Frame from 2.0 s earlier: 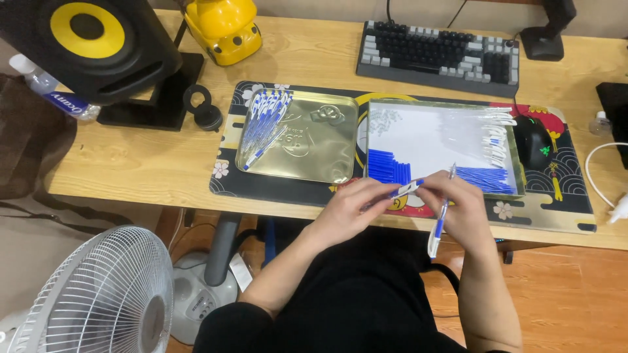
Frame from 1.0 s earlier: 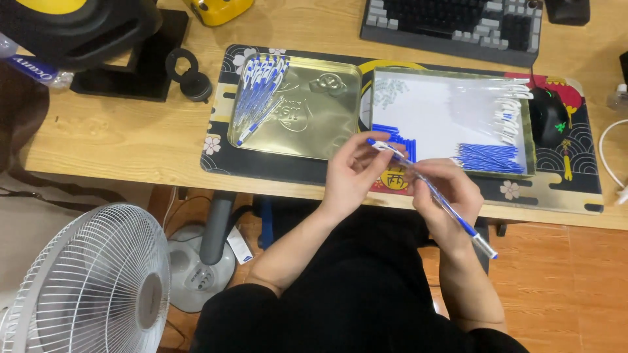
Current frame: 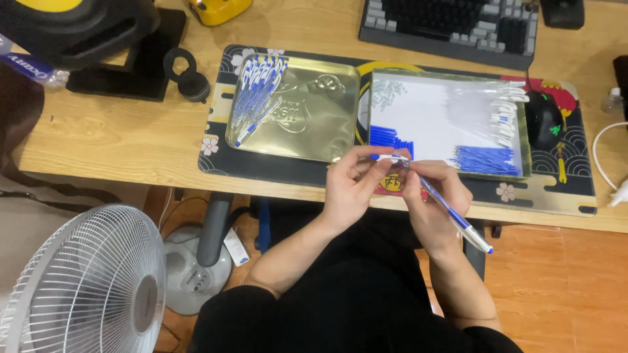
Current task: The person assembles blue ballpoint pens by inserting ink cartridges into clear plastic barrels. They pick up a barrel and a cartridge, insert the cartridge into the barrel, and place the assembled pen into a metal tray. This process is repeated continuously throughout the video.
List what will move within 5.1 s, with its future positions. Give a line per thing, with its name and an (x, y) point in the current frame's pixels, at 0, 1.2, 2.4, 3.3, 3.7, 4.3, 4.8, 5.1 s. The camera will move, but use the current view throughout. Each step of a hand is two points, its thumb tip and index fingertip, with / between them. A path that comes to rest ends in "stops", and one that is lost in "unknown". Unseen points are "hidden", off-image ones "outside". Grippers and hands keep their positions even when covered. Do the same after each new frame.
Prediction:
blue and white ballpoint pen: (449, 209) (450, 230) (425, 171) (550, 126) (496, 134) (446, 161) (415, 106) (420, 165)
clear pen barrel with white clip: (396, 161) (429, 195) (384, 141) (512, 88) (494, 104) hidden hidden hidden
blue ink cartridge: hidden hidden hidden (411, 150) (402, 141) (401, 150) (380, 119) (398, 137)
left hand: (393, 161)/(393, 149) (422, 189)/(423, 183) (348, 140)/(346, 138) (396, 174)/(399, 162) (395, 167)/(396, 157) (392, 169)/(393, 158) (373, 152)/(374, 143) (389, 168)/(391, 159)
right hand: (411, 168)/(413, 166) (431, 195)/(428, 193) (395, 145)/(390, 136) (528, 71)/(522, 71) (492, 112)/(492, 109) (415, 127)/(403, 129) (412, 103)/(409, 108) (388, 138)/(385, 133)

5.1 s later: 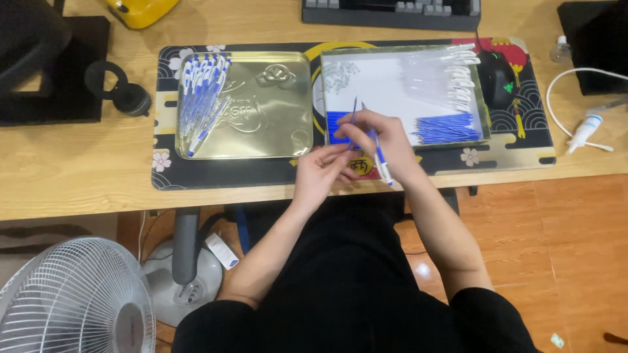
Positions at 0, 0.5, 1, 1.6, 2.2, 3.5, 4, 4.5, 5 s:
blue and white ballpoint pen: (378, 149) (464, 133) (463, 144) (428, 182) (384, 191) (389, 208) (396, 207) (379, 203) (403, 169)
blue ink cartridge: (353, 123) (444, 121) (434, 126) hidden hidden hidden hidden hidden hidden
clear pen barrel with white clip: (209, 127) (209, 127) (216, 114) (294, 132) (323, 158) (321, 169) (336, 184) (312, 152) (264, 127)
left hand: (350, 156)/(352, 145) (253, 116)/(255, 110) (219, 126)/(207, 112) (297, 138)/(295, 126) (321, 160)/(319, 146) (341, 172)/(352, 159) (342, 176)/(355, 165) (324, 160)/(336, 148) (262, 130)/(269, 122)
right hand: (341, 126)/(337, 121) (449, 120)/(446, 115) (449, 132)/(441, 128) (390, 157)/(383, 151) (351, 174)/(350, 162) (348, 179)/(352, 173) (350, 183)/(351, 177) (346, 169)/(348, 169) (369, 141)/(372, 140)

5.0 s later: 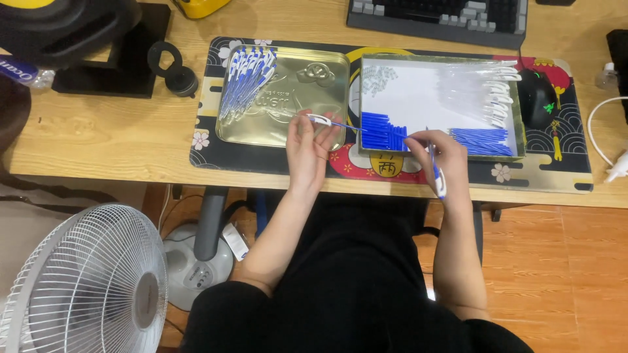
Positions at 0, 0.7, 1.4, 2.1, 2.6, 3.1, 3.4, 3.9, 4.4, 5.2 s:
blue and white ballpoint pen: (436, 172) (422, 166) (465, 175) (491, 179) (380, 176) (378, 174) (382, 169) (393, 162) (391, 102) (471, 132)
clear pen barrel with white clip: (304, 116) (305, 116) (298, 112) (327, 117) (348, 127) (348, 125) (349, 109) (323, 105) (307, 101) (444, 80)
blue ink cartridge: (345, 126) (366, 139) (418, 128) (467, 136) hidden hidden hidden hidden hidden hidden
left hand: (301, 119)/(309, 113) (311, 120)/(317, 112) (302, 117)/(308, 110) (336, 127)/(340, 118) (357, 135)/(360, 123) (361, 132)/(361, 122) (361, 120)/(363, 109) (328, 110)/(331, 102) (315, 109)/(320, 103) (353, 110)/(352, 93)
right hand: (404, 141)/(407, 139) (378, 139)/(376, 136) (432, 141)/(434, 141) (464, 135)/(459, 129) (366, 152)/(374, 151) (367, 147)/(374, 149) (371, 139)/(377, 136) (378, 137)/(379, 134) (395, 90)/(395, 93) (439, 82)/(442, 71)

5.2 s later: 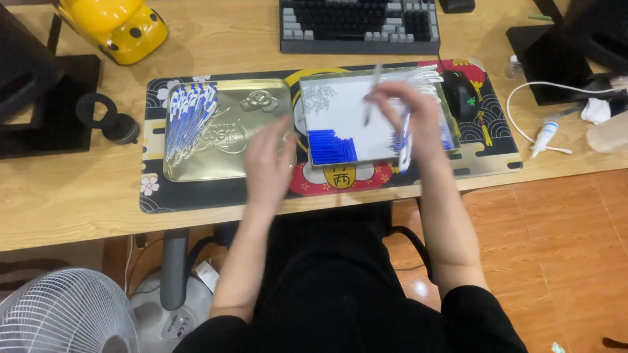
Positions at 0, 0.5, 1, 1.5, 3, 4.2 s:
blue and white ballpoint pen: (404, 139) (413, 114) (439, 168) (427, 188) (374, 225) (369, 225)
clear pen barrel with white clip: (372, 96) (402, 88) hidden hidden hidden hidden
blue and white ballpoint pen: hidden hidden (201, 122) (208, 111) (319, 173) (339, 188)
left hand: (296, 135)/(292, 119) (221, 137)/(214, 132) (196, 135)/(189, 133) (202, 135)/(199, 127) (309, 167)/(305, 158) (336, 183)/(340, 176)
right hand: (368, 99)/(369, 88) (418, 88)/(416, 85) (427, 135)/(423, 131) (415, 155)/(409, 154) (332, 197)/(333, 189) (348, 193)/(343, 183)

